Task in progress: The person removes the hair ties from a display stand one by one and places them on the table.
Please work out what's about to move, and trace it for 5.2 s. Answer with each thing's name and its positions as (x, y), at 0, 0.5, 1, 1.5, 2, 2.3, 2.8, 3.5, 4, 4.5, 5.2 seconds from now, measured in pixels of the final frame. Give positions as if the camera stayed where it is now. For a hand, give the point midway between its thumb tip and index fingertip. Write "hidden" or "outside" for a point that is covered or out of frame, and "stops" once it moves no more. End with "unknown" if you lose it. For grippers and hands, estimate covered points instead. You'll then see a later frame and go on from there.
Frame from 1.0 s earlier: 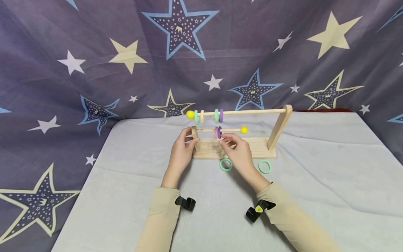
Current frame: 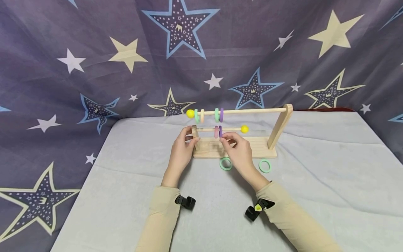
purple hair tie: (220, 132) (227, 131) (232, 131) (238, 131) (244, 130) (247, 130) (249, 131) (244, 139) (235, 143) (225, 148) (216, 156)
right hand: (217, 137) (223, 137) (228, 137) (235, 137) (240, 135) (242, 135) (244, 137) (239, 145) (231, 150) (223, 155) (214, 162)

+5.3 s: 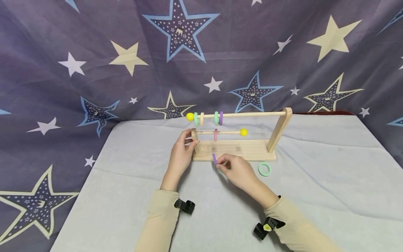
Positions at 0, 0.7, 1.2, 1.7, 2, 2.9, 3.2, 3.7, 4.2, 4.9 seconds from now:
purple hair tie: (215, 159) (211, 163) (210, 165) stops
right hand: (212, 165) (211, 167) (210, 169) (209, 170) (209, 168) (215, 147) (215, 143) (213, 141) (212, 141) (218, 140)

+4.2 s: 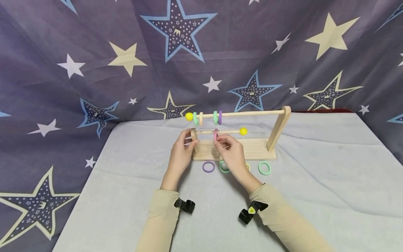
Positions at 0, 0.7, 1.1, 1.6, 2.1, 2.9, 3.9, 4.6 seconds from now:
pink hair tie: (216, 134) (222, 135) (225, 134) (235, 133) (240, 133) (247, 132) (245, 135) (228, 146)
right hand: (211, 140) (217, 140) (222, 140) (231, 138) (237, 138) (242, 137) (239, 141) (226, 151)

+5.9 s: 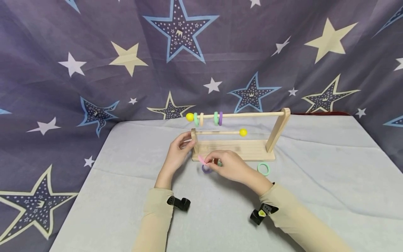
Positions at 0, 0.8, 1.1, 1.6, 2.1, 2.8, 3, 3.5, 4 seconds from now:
pink hair tie: (202, 160) (194, 166) (194, 167) (195, 171) stops
right hand: (202, 164) (194, 168) (195, 169) (199, 167) (221, 161) (253, 148) (261, 144) (277, 135) (285, 131)

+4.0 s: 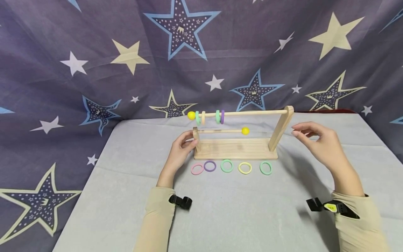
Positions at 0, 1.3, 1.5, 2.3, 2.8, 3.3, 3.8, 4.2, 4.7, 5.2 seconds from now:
mint green hair tie: (198, 118) (198, 118) (198, 118) (198, 118) (198, 118) (197, 117) (196, 116) (192, 116) (187, 114) (186, 118)
left hand: (192, 136) (192, 136) (193, 135) (177, 124) (188, 123) (195, 122) (193, 122) (188, 121) (184, 119) (183, 123)
right hand: (288, 129) (274, 128) stops

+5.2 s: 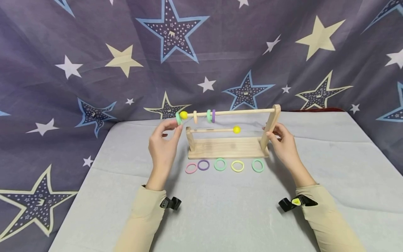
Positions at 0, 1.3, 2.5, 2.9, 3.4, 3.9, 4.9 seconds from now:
mint green hair tie: (178, 118) (219, 146) (258, 172) (260, 175) (260, 179) stops
left hand: (175, 123) (212, 149) (250, 171) (253, 174) (253, 178) (253, 179) (238, 148)

